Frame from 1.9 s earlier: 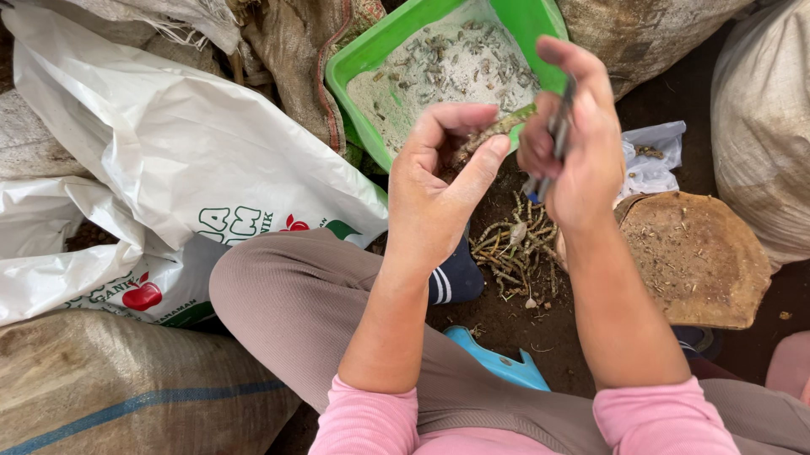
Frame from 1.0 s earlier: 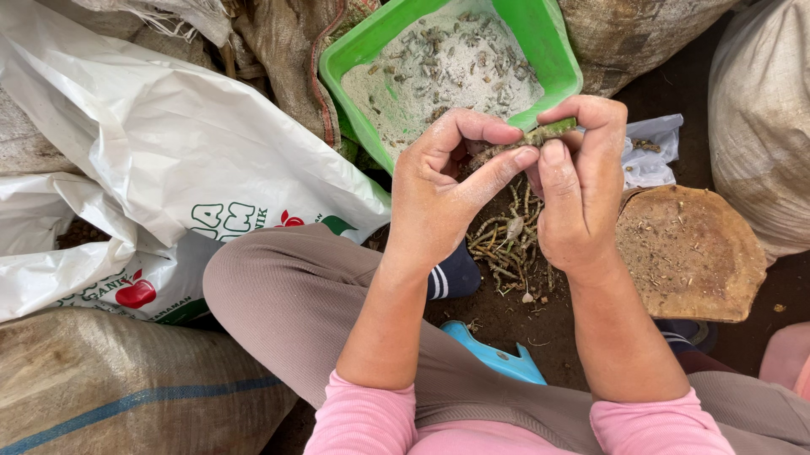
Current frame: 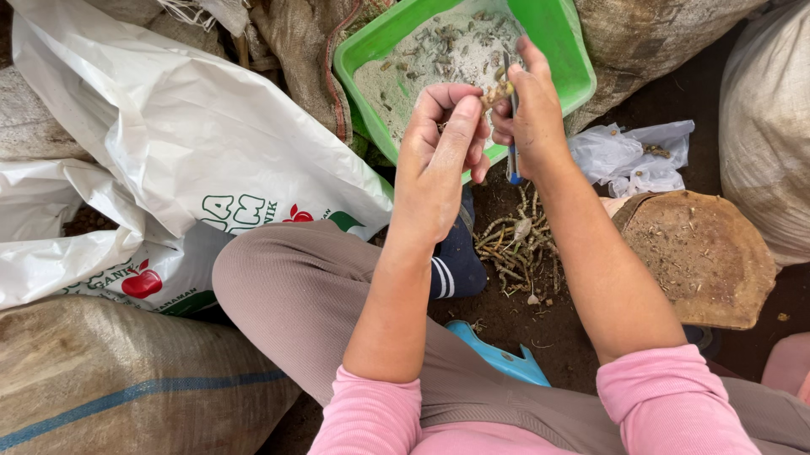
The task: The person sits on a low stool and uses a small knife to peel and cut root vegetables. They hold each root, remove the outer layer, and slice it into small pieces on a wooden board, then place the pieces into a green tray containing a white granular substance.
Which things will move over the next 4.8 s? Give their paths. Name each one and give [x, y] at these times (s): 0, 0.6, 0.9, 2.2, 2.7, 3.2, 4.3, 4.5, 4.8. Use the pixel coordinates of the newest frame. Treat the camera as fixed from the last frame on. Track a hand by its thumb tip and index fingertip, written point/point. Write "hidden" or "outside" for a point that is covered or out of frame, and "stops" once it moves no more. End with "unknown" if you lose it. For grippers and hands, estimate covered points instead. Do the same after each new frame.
silver and blue utility knife: [513, 120] hidden hidden [610, 165] [695, 246] [646, 321] [606, 304] [611, 315] [650, 320]
short thick root with green tip: [475, 106] [507, 114] [509, 119] [527, 122] [658, 188] [619, 261] [603, 266] [597, 255] [626, 271]
left hand: [470, 107]/[477, 97] [500, 131]/[486, 118] [508, 133]/[490, 120] [527, 137]/[506, 120] [646, 197]/[639, 184] [615, 266]/[610, 256] [600, 264]/[590, 253] [593, 264]/[591, 249] [619, 274]/[623, 259]
right hand: [517, 66]/[512, 35] [537, 138]/[538, 83] [544, 140]/[550, 91] [606, 147]/[643, 118] [692, 259]/[708, 229] [629, 345]/[662, 319] [596, 325]/[619, 298] [603, 333]/[628, 308] [648, 319]/[655, 297]

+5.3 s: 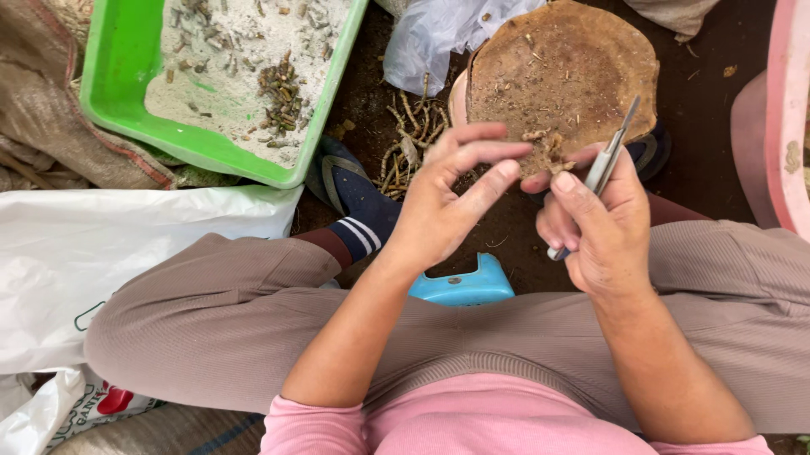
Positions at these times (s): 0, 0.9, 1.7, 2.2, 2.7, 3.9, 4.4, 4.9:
silver and blue utility knife: [599, 173] [549, 186] [540, 177] [554, 214] [557, 191] [567, 124] [545, 121] [555, 139]
short thick root with green tip: [544, 150] [522, 143] [534, 161] [530, 176] [499, 145] [457, 142] hidden hidden
left hand: [505, 177]/[514, 152] [496, 155]/[495, 143] [507, 165]/[506, 159] [508, 175]/[515, 171] [480, 153]/[500, 131] [445, 126]/[473, 114] [263, 122]/[291, 103] [427, 154]/[419, 140]
right hand: [567, 180]/[580, 164] [554, 197]/[574, 156] [539, 186]/[540, 146] [561, 174]/[538, 160] [560, 146]/[540, 140] [543, 126]/[549, 110] [517, 131]/[523, 86] [547, 151]/[558, 126]

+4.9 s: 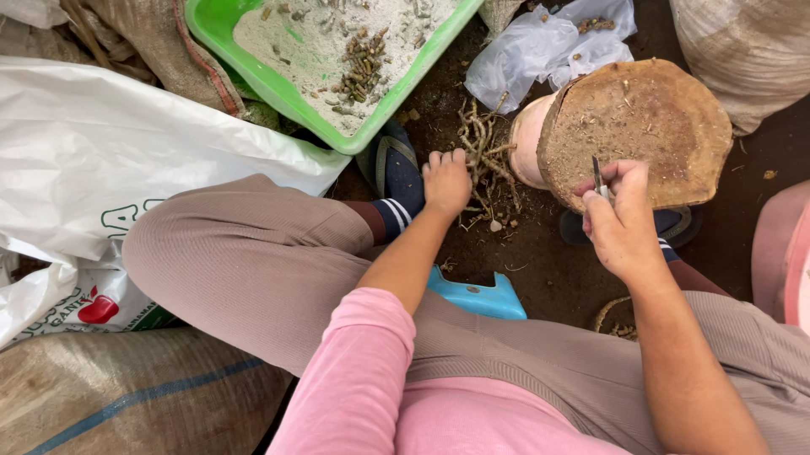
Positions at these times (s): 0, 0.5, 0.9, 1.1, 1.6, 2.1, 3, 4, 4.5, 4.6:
silver and blue utility knife: [601, 187] [605, 181] [599, 181] [614, 179] [728, 193] [706, 191] [665, 188] hidden hidden hidden
long curved knobbly root: hidden hidden [476, 109] [500, 88] [616, 168] [579, 223] [601, 167] [561, 120] stops
left hand: [467, 167]/[463, 153] [471, 149]/[460, 129] [476, 114]/[464, 113] [496, 94]/[491, 97] [596, 164]/[611, 185] [597, 165]/[602, 178] [612, 181]/[613, 169] [566, 129]/[557, 118] [576, 131]/[559, 123] [576, 133]/[558, 132]
right hand: [590, 196]/[607, 176] [594, 187]/[607, 169] [581, 177]/[593, 157] [582, 164]/[591, 136] [695, 150]/[689, 133] [682, 195]/[670, 146] [675, 197]/[683, 164] [607, 146]/[621, 84] [609, 148]/[625, 91] [609, 148]/[621, 98]

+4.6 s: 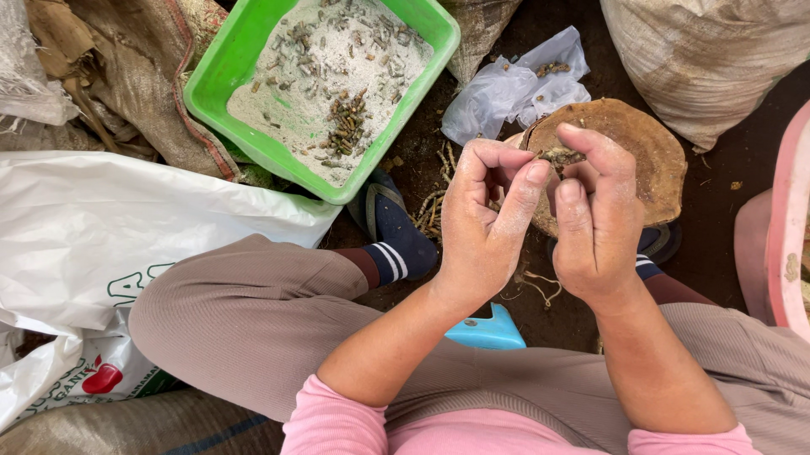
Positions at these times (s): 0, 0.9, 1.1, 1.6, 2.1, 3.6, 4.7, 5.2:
silver and blue utility knife: hidden hidden hidden hidden hidden [608, 239] [560, 234] [566, 251]
long curved knobbly root: [528, 167] [538, 243] [537, 244] [470, 233] [394, 204] [534, 209] [532, 210] [532, 218]
left hand: [539, 172]/[524, 172] [540, 183]/[538, 184] [536, 183]/[536, 187] [455, 180]/[456, 194] [365, 158]/[372, 159] [547, 217]/[544, 207] [545, 215]/[543, 209] [535, 223]/[529, 213]
right hand: [572, 182]/[575, 138] [568, 195]/[606, 159] [565, 193]/[598, 163] [483, 173]/[494, 141] [396, 65]/[394, 32] [599, 240]/[616, 230] [556, 267]/[567, 226] [563, 275]/[574, 235]

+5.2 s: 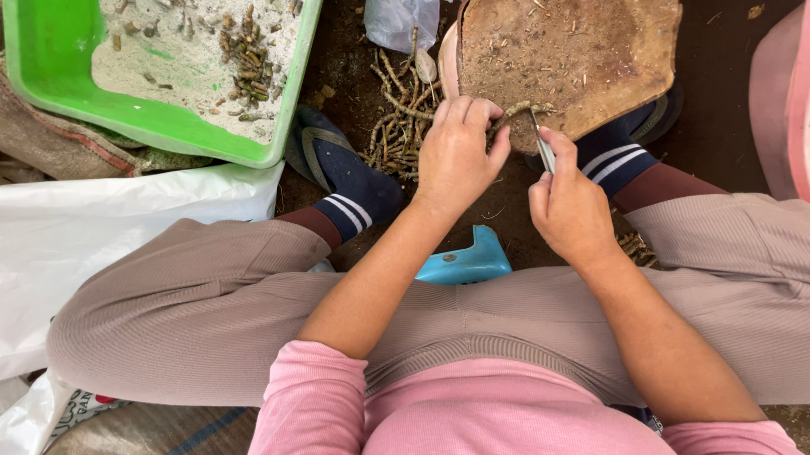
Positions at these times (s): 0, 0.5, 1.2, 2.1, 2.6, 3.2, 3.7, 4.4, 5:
silver and blue utility knife: [545, 150] [573, 143] [541, 139] [533, 141] [530, 139] [525, 140] [532, 149] [523, 139] [526, 147]
long curved knobbly root: [499, 121] [502, 112] [487, 115] [488, 114] [478, 113] stops
left hand: [504, 127]/[494, 116] [514, 117]/[515, 97] [497, 117]/[495, 110] [493, 123]/[493, 107] [487, 113]/[483, 100] [491, 113]/[471, 97] [486, 114]/[471, 107] stops
right hand: [545, 178]/[553, 128] [570, 164]/[585, 117] [542, 161]/[543, 118] [535, 168]/[537, 125] [533, 163]/[533, 120] [530, 162]/[525, 119] [535, 171]/[534, 131] [528, 162]/[526, 118] [531, 170]/[531, 129]

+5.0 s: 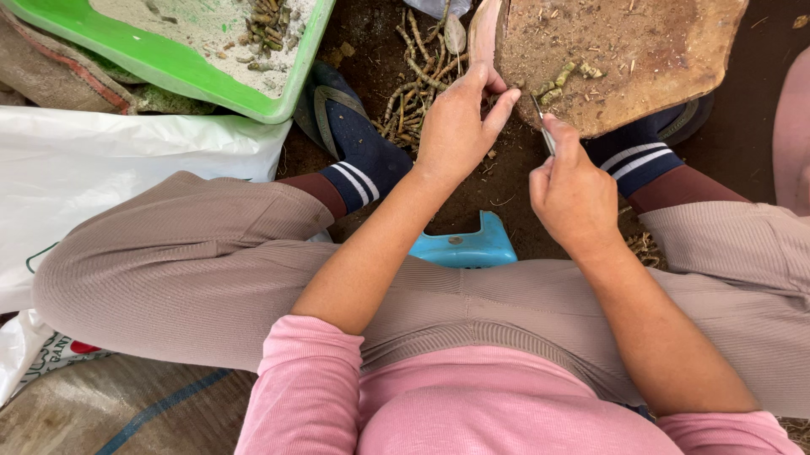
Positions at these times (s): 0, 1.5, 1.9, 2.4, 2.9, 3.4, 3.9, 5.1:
silver and blue utility knife: [547, 135] [526, 107] [543, 130] [642, 92] [650, 87] [673, 81] [688, 75] [688, 67]
long curved knobbly root: [501, 94] [507, 87] [487, 76] hidden hidden hidden hidden hidden
handful of short root segments: [564, 80] [564, 80] [564, 80] [564, 80] [562, 79] [567, 77] [569, 70] outside
left hand: [514, 97]/[495, 90] [510, 95]/[499, 85] [484, 67]/[495, 78] outside [576, 97]/[579, 60] [581, 92]/[574, 62] [593, 72]/[574, 62] outside
right hand: [548, 160]/[555, 117] [531, 139]/[533, 101] [543, 146]/[549, 110] [630, 113]/[655, 71] [640, 108]/[666, 70] [660, 107]/[691, 66] [675, 106]/[707, 66] [675, 91]/[705, 59]

